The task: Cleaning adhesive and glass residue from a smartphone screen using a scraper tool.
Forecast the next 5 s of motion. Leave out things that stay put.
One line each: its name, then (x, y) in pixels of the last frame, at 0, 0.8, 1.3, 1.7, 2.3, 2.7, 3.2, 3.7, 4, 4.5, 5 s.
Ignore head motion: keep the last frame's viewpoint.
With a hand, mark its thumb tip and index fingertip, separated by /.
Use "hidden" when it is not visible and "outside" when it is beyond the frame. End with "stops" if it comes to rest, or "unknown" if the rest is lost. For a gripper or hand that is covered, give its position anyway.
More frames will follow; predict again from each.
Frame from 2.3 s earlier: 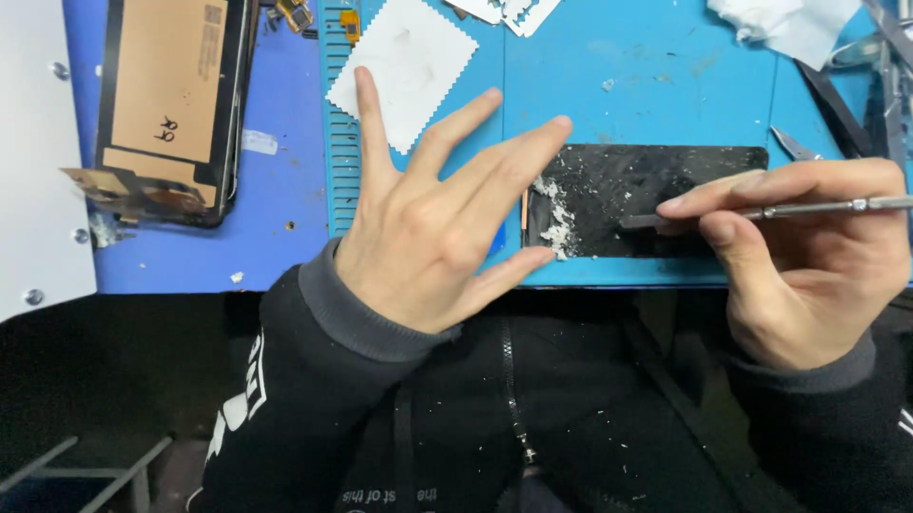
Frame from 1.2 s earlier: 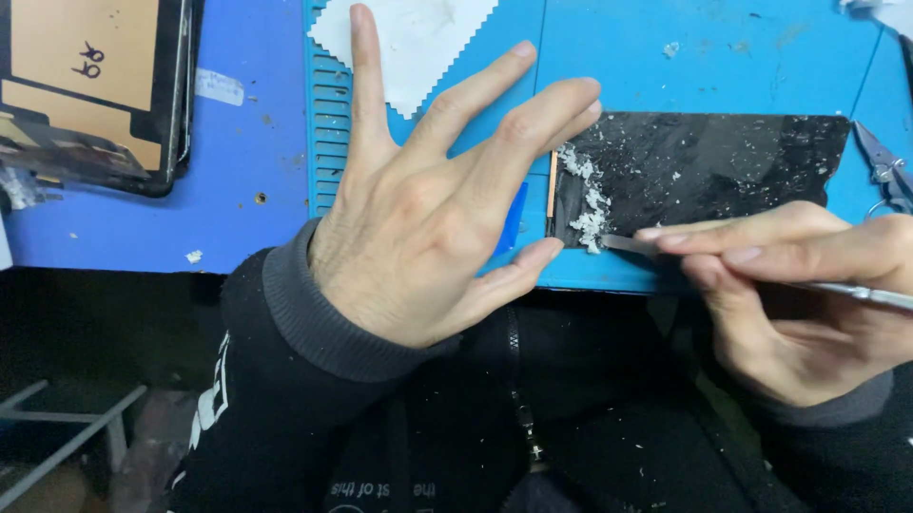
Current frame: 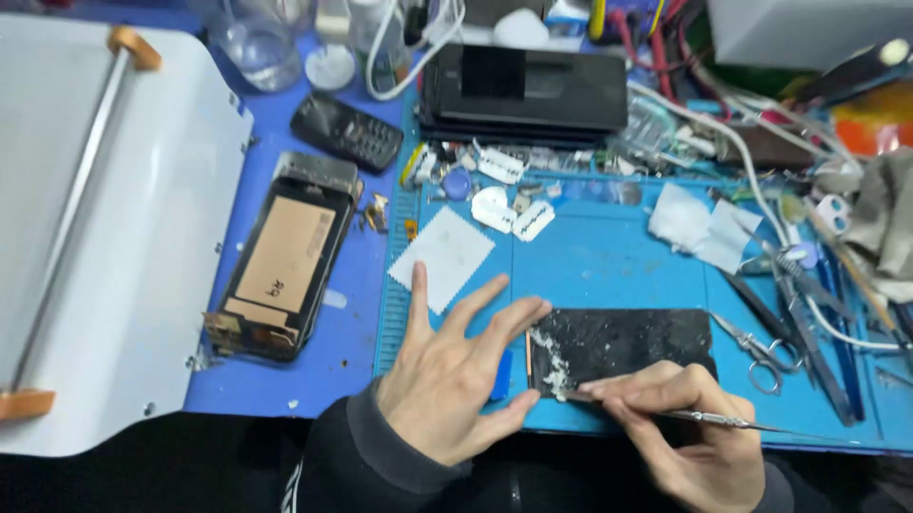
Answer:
metal scraper tool: (685, 415) (693, 419) (708, 419) (690, 412) (686, 411) (692, 411) (685, 402) (674, 404) (680, 405) (671, 402) (672, 403)
left hand: (533, 400)/(538, 301) (529, 396)/(533, 302) (526, 400)/(529, 304) (527, 392)/(529, 305) (527, 387)/(527, 301) (522, 384)/(523, 299) stops
right hand: (622, 405)/(643, 400) (615, 403)/(640, 401) (621, 407)/(646, 402) (616, 395)/(645, 388) (616, 390)/(647, 383) (618, 386)/(651, 384) (620, 382)/(650, 378) (614, 389)/(643, 378) (618, 387)/(647, 379) (610, 387)/(640, 377) (611, 387)/(638, 376)

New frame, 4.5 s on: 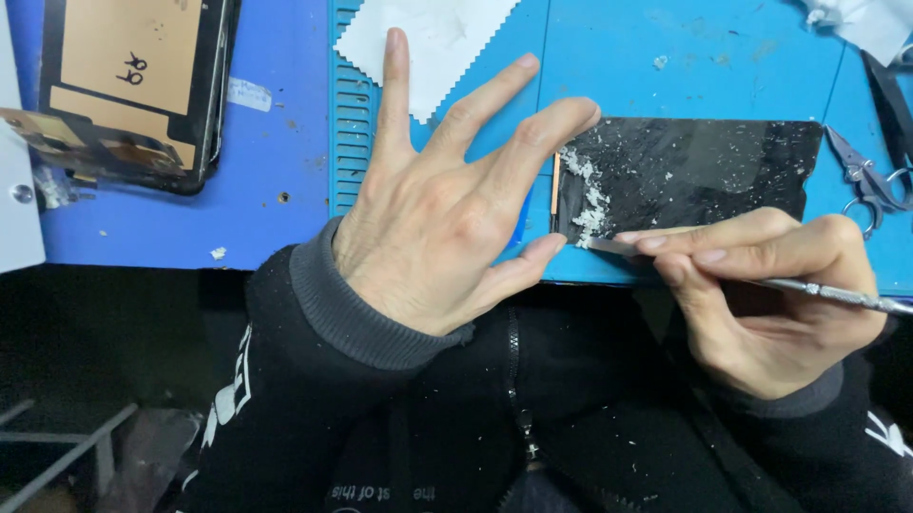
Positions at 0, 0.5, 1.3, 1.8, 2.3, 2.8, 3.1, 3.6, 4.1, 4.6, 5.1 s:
metal scraper tool: (778, 282) (783, 285) (796, 283) (807, 283) (784, 282) (773, 284) (772, 283) (770, 277) (797, 276) (836, 282) (798, 268)
left hand: (552, 245)/(576, 106) (548, 247)/(573, 106) (548, 245)/(572, 108) (548, 250)/(573, 110) (548, 252)/(571, 114) (549, 250)/(575, 114) (548, 250)/(571, 112) (550, 251)/(570, 112) (547, 255)/(575, 114) (565, 262)/(604, 116) (567, 259)/(608, 104)
right hand: (679, 253)/(737, 243) (683, 254)/(736, 243) (687, 250)/(742, 244) (698, 244)/(749, 246) (685, 248)/(743, 244) (675, 249)/(733, 243) (675, 251)/(733, 241) (671, 244)/(724, 239) (688, 240)/(745, 241) (697, 249)/(740, 258) (673, 253)/(713, 259)

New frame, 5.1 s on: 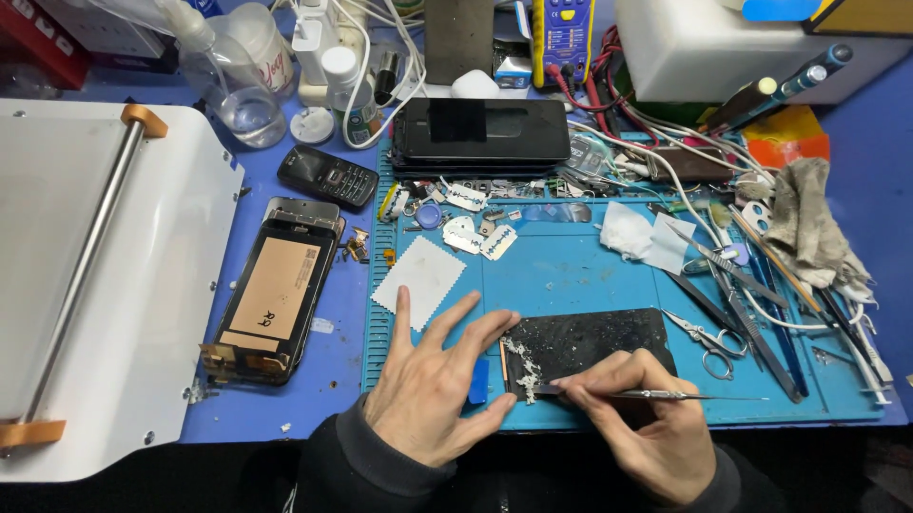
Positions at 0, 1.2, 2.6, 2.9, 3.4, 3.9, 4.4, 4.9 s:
metal scraper tool: (651, 393) (637, 378) (633, 377) (636, 375) (627, 378) (623, 381) stops
right hand: (581, 396)/(601, 395) (579, 365)/(609, 364) (578, 372)/(604, 368) (579, 373)/(603, 369) (574, 373)/(599, 369) (575, 374)/(599, 369) (575, 377)/(598, 373) (571, 378)/(597, 377)

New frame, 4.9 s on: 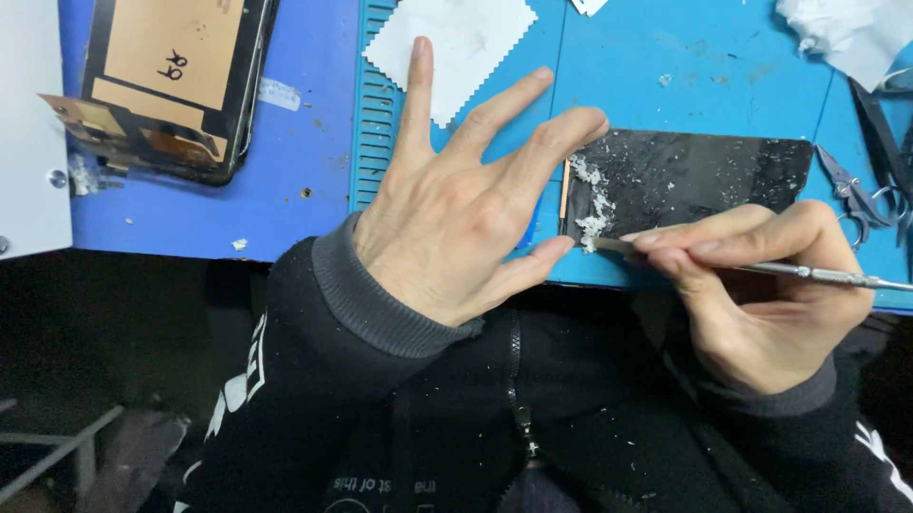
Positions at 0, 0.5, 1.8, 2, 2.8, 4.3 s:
metal scraper tool: (776, 268) (786, 272) (770, 276) (756, 270) (766, 277) (772, 279)
right hand: (680, 237)/(733, 246) (679, 242)/(734, 247) (672, 250)/(725, 254) (667, 247)/(722, 253) stops

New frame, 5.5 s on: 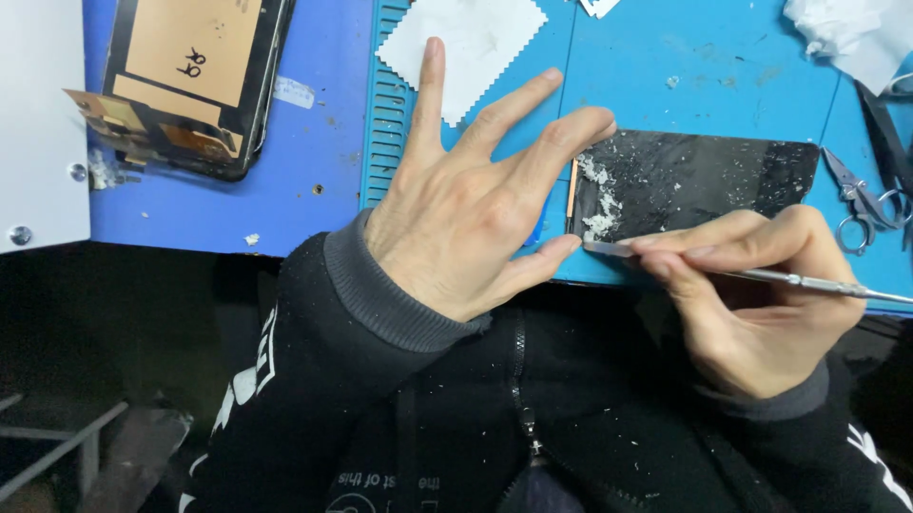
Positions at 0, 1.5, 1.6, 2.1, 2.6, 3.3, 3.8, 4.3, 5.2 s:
metal scraper tool: (763, 275) (772, 280) (794, 288) (776, 269) (752, 264) (754, 269) (767, 269) (787, 264) (759, 259)
left hand: (568, 247)/(596, 113) (589, 252)/(627, 113) (580, 253)/(618, 114) (564, 235)/(591, 107) (563, 229)/(590, 100) (562, 233)/(585, 101) (560, 235)/(584, 104) stops
right hand: (671, 242)/(725, 249) (667, 255)/(715, 268) (668, 256)/(717, 272) (670, 235)/(729, 251) (662, 235)/(715, 243) (659, 235)/(710, 244) (666, 233)/(723, 243) (675, 228)/(729, 238) (670, 227)/(726, 233)

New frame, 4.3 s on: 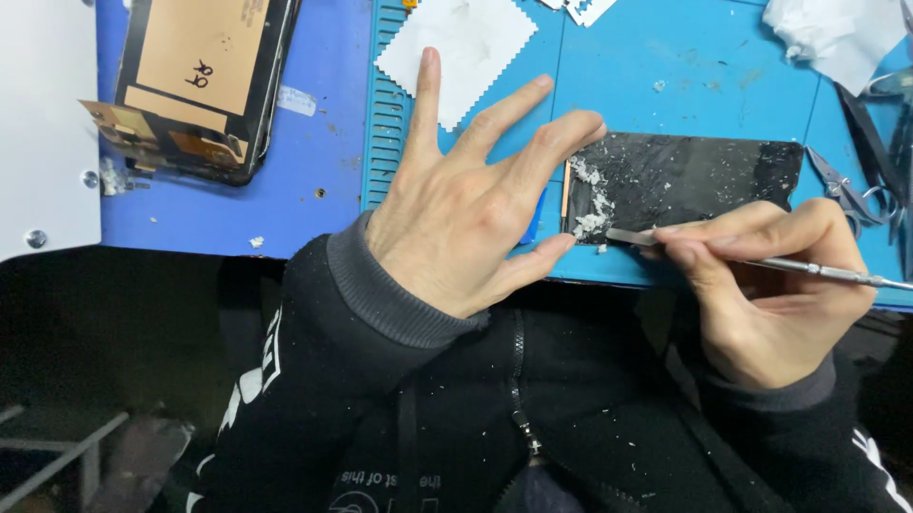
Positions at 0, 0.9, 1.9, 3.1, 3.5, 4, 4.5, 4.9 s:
metal scraper tool: (785, 265) (757, 260) (785, 267) (788, 235) (786, 230) (812, 240) (822, 246) (797, 247)
left hand: (564, 240)/(587, 117) (562, 243)/(585, 117) (563, 242)/(586, 117) (582, 245)/(620, 109) (585, 240)/(625, 101) (584, 243)/(621, 104) (572, 243)/(605, 115) (567, 237)/(597, 109)
right hand: (676, 232)/(728, 241) (671, 231)/(726, 236) (675, 231)/(731, 239) (697, 232)/(736, 222) (689, 223)/(734, 219) (694, 229)/(741, 224) (687, 235)/(738, 234) (694, 215)/(764, 217)

